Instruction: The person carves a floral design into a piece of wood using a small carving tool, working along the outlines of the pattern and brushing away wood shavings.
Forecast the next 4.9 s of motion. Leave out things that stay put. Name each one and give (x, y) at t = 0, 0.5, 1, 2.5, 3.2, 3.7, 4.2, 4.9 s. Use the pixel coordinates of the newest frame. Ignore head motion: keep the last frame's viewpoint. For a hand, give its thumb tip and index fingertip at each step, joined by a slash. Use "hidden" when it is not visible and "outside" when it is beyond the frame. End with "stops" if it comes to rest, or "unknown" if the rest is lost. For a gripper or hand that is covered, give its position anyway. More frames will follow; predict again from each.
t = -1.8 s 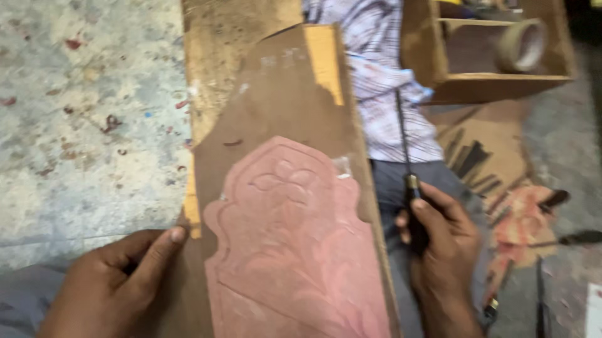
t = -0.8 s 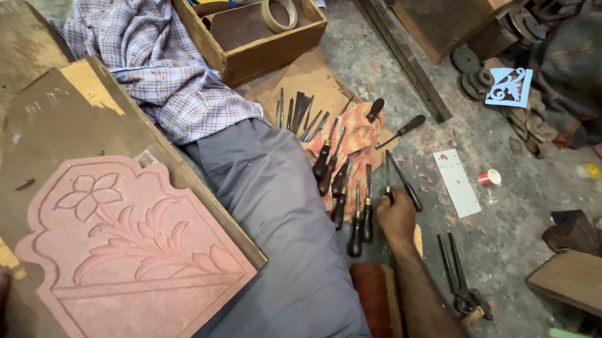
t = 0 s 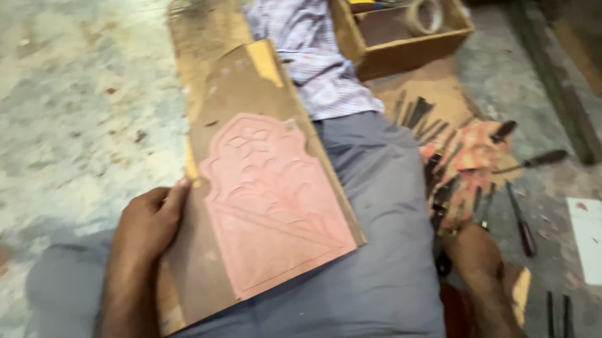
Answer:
pink carved floral panel on a plywood backing board: (271, 202) (266, 206) (238, 208) (237, 217) (232, 212) (230, 204) (229, 200) (234, 198)
black-handled carving gouge with brass ferrule: (454, 238) (460, 234) (389, 217) (348, 231) (325, 238) (295, 257) (290, 250) (285, 249)
left hand: (180, 183)/(172, 198) (180, 179)/(177, 201) (158, 184)/(147, 178) (117, 205)/(97, 201) (205, 193)/(179, 166) (280, 208)/(203, 142) (281, 204)/(201, 140) (277, 200)/(198, 139)
right hand: (445, 226)/(456, 231) (448, 241)/(459, 239) (389, 214)/(383, 208) (344, 229)/(334, 225) (327, 231)/(316, 239) (293, 245)/(292, 216) (292, 237)/(287, 212) (285, 237)/(281, 208)

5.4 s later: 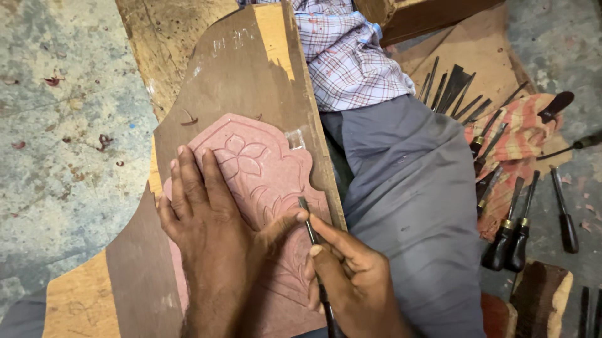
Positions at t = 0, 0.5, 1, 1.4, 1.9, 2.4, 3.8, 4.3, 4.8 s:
black-handled carving gouge with brass ferrule: (320, 270) (323, 275) (321, 272) (321, 270) (327, 275) (332, 276) (348, 259) (359, 252) (360, 244)
left hand: (300, 215)/(200, 155) (310, 225)/(198, 155) (306, 220)/(197, 155) (303, 216)/(199, 158) (302, 219)/(195, 162) (309, 222)/(199, 161) (299, 219)/(192, 164) (299, 216)/(191, 164) (294, 217)/(195, 168)
right hand: (316, 256)/(306, 220) (321, 262)/(310, 222) (319, 258)/(309, 222) (316, 256)/(306, 219) (321, 261)/(308, 223) (324, 258)/(312, 227) (334, 245)/(305, 218) (335, 232)/(307, 215) (337, 228)/(301, 215)

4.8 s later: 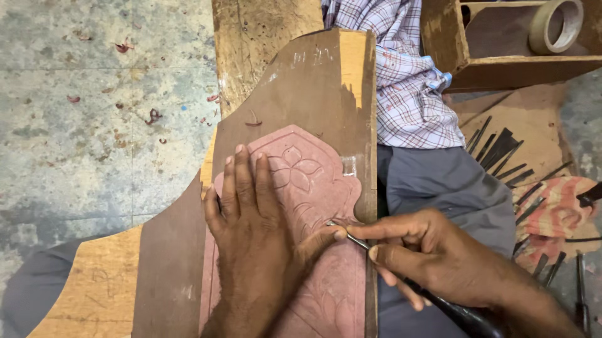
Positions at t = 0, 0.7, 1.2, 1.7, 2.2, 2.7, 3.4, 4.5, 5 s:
black-handled carving gouge with brass ferrule: (400, 274) (411, 271) (397, 279) (399, 272) (400, 259) (400, 255) (403, 253) (420, 233) (394, 279)
left hand: (338, 231)/(255, 159) (343, 244)/(253, 170) (342, 237)/(252, 172) (340, 234)/(251, 170) (336, 232)/(252, 168) (338, 232)/(253, 169) (339, 231)/(255, 170) (342, 231)/(262, 168) (324, 271)/(329, 242)
right hand: (379, 253)/(342, 230) (392, 256)/(365, 234) (376, 258)/(352, 238) (380, 250)/(346, 231) (379, 245)/(339, 227) (382, 242)/(340, 225) (379, 238)/(338, 227) (405, 216)/(381, 192) (373, 261)/(361, 224)

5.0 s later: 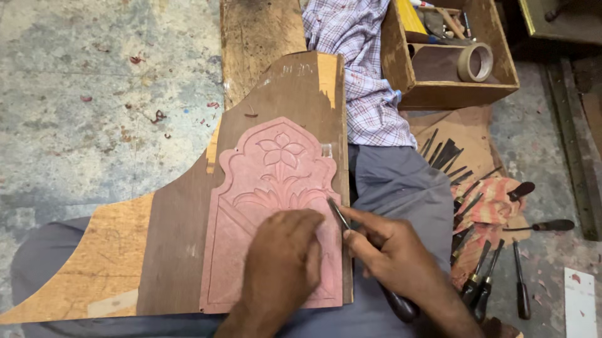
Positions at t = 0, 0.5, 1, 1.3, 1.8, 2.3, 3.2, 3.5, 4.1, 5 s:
pink carved floral panel on a plywood backing board: (276, 216) (276, 216) (276, 216) (276, 216) (276, 216) (276, 216) (314, 219) (317, 218) (292, 196) (311, 188)
black-handled carving gouge with brass ferrule: (367, 255) (355, 247) (355, 257) (371, 271) (381, 270) (417, 268) (392, 233) (397, 231) (410, 228) (345, 263)
left hand: (311, 239)/(315, 214) (319, 249)/(329, 225) (323, 245)/(326, 218) (326, 232)/(325, 198) (329, 222)/(334, 206) (213, 123)/(158, 78) (223, 199)/(224, 211) (224, 205)/(227, 217) (204, 226)/(211, 228) (250, 200)/(254, 223)
right hand: (350, 240)/(340, 213) (342, 232)/(332, 208) (345, 244)/(340, 216) (366, 256)/(362, 228) (378, 254)/(374, 228) (415, 252)/(415, 227) (391, 257)/(395, 219) (398, 258)/(402, 224) (412, 251)/(415, 220) (359, 292)/(354, 258)

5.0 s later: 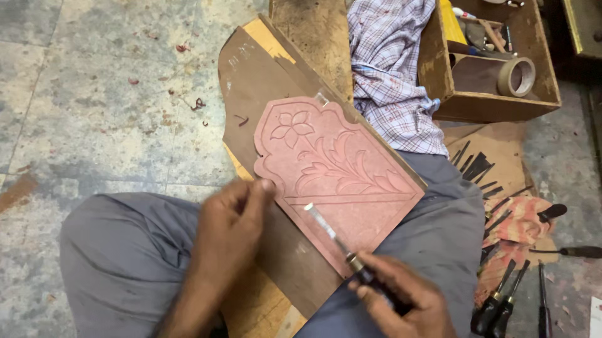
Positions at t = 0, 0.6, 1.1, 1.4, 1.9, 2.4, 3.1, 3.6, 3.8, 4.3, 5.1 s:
black-handled carving gouge with brass ferrule: (355, 263) (360, 230) (361, 228) (364, 226) (363, 226) (359, 216) (364, 229) (362, 230) (363, 231) (359, 226) (365, 246)
left hand: (268, 189)/(269, 213) (327, 214)/(264, 136) (326, 214)/(257, 137) (327, 216)/(254, 140) (328, 216)/(255, 139) (325, 210)/(256, 141) (320, 203)/(259, 140) (329, 216)/(256, 139) (328, 216)/(254, 138) (327, 214)/(254, 139) (317, 199)/(272, 135)
right hand: (366, 293)/(364, 259) (377, 258)/(370, 229) (385, 255)/(371, 227) (385, 252)/(371, 224) (383, 253)/(371, 226) (384, 237)/(370, 213) (382, 252)/(374, 228) (380, 254)/(371, 229) (382, 256)/(372, 230) (379, 252)/(369, 226) (378, 269)/(376, 248)

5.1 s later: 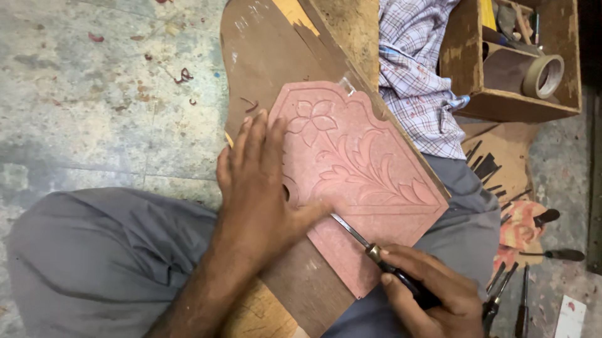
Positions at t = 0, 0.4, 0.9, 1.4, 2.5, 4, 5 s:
black-handled carving gouge with brass ferrule: (374, 252) (372, 249) (371, 247) (373, 249) (369, 249) (366, 251) (373, 223)
left hand: (327, 199)/(278, 119) (347, 228)/(281, 114) (346, 227)/(277, 114) (345, 224)/(276, 116) (345, 220)/(274, 120) (343, 225)/(287, 118) (346, 206)/(283, 120)
right hand: (388, 277)/(388, 255) (385, 277)/(385, 254) (384, 273)/(383, 251) (385, 273)/(383, 249) (379, 276)/(382, 251) (374, 281)/(377, 256) (389, 250)/(380, 228)

